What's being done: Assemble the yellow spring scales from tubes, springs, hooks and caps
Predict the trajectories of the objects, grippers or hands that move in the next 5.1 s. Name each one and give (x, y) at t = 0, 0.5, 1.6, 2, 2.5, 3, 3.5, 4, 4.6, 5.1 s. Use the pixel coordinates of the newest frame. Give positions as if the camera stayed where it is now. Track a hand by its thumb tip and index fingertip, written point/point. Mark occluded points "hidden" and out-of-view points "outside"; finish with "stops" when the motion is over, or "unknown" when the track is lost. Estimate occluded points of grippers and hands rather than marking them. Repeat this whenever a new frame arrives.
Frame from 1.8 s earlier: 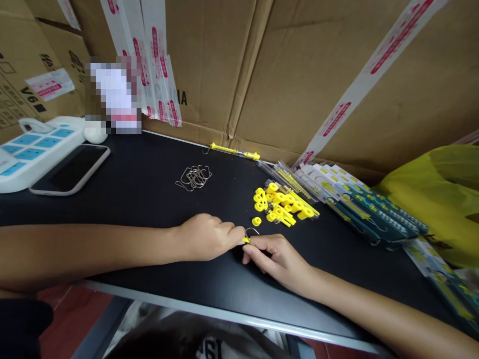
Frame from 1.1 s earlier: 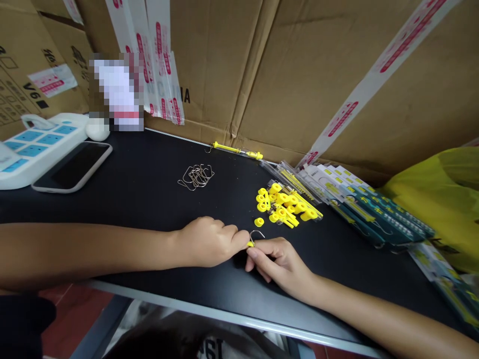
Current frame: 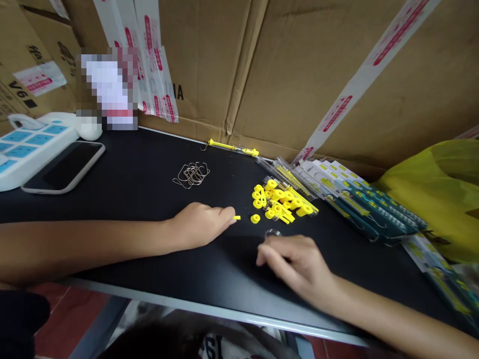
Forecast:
yellow rod with spring: (220, 218) (228, 241) (223, 224) (218, 220) (224, 220) (234, 237) (236, 230) (233, 225) (236, 222) (238, 224)
metal wire hook: (272, 233) (226, 194) hidden hidden hidden hidden hidden hidden hidden hidden
yellow end cap: hidden hidden hidden hidden hidden (235, 237) (239, 232) (252, 232) (285, 218) (282, 223)
left hand: (232, 218)/(221, 221) (241, 249)/(228, 241) (242, 260)/(250, 264) (242, 256)/(255, 259) (246, 256)/(264, 256) (233, 241)/(254, 225) (236, 231)/(240, 223) (236, 229)/(234, 223) (236, 226)/(238, 221) (234, 224)/(241, 222)
right hand: (256, 251)/(260, 272) (226, 202)/(240, 211) (237, 221)/(227, 233) (259, 196)/(252, 211) (239, 234)/(228, 236) (239, 239)/(237, 246) (239, 226)/(240, 233) (246, 237)/(253, 231) (285, 226)/(285, 216) (285, 228)/(286, 220)

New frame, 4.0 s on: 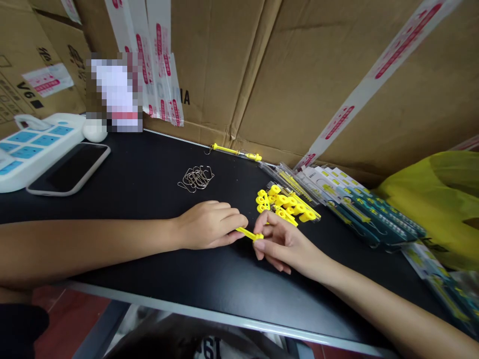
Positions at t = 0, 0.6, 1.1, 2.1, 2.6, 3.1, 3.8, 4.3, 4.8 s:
yellow rod with spring: (239, 229) (242, 227) (244, 228) (272, 245) (300, 189) (296, 187) hidden hidden hidden
yellow end cap: (259, 237) (290, 224) (285, 228) stops
yellow spring scale with clear tube: (235, 153) (235, 153) (235, 153) (235, 153) (235, 153) (235, 153) (235, 153) (231, 152) (231, 143)
left hand: (242, 233)/(240, 228) (243, 230)/(244, 226) (241, 229)/(246, 227) (242, 278)/(253, 282) (241, 249)/(244, 244) stops
right hand: (253, 242)/(259, 236) (290, 231)/(289, 221) (289, 233)/(290, 225) (271, 243)/(270, 249) (311, 199)/(313, 200) (308, 203)/(310, 202) (269, 172)/(272, 170) (246, 159)/(247, 153) (251, 154)/(251, 148)

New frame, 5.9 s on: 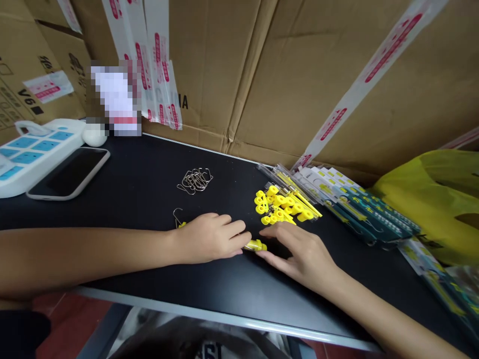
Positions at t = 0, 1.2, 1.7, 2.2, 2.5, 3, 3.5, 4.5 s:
left hand: (241, 248)/(242, 236) (244, 252)/(253, 238) stops
right hand: (260, 251)/(262, 238) (258, 257)/(262, 254) (260, 256)/(263, 254) (261, 254)/(263, 255) (260, 255)/(263, 256) (261, 257)/(266, 254) stops

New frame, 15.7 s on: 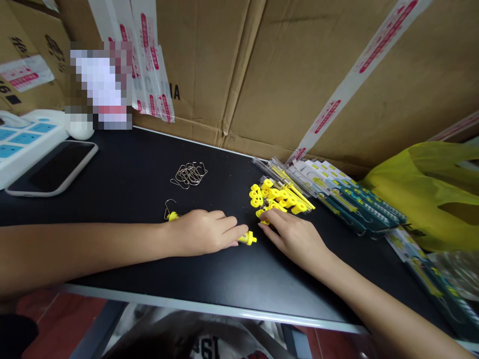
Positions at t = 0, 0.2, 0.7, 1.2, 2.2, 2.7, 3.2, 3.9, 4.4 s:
yellow screw cap: (266, 221) (268, 220) (271, 219) (275, 218) stops
left hand: (239, 241)/(242, 228) (238, 241)/(243, 228) (237, 239)/(243, 228) (236, 240)/(241, 228) (239, 245)/(246, 223) (235, 237)/(235, 234) (240, 239)/(246, 224) stops
right hand: (263, 225)/(263, 224) (264, 223)/(265, 221) (266, 220)/(269, 220) (267, 217)/(275, 217) (252, 248)/(252, 238) (255, 249)/(260, 248) (254, 249)/(254, 241) (246, 255)/(241, 254) (243, 256)/(240, 251)

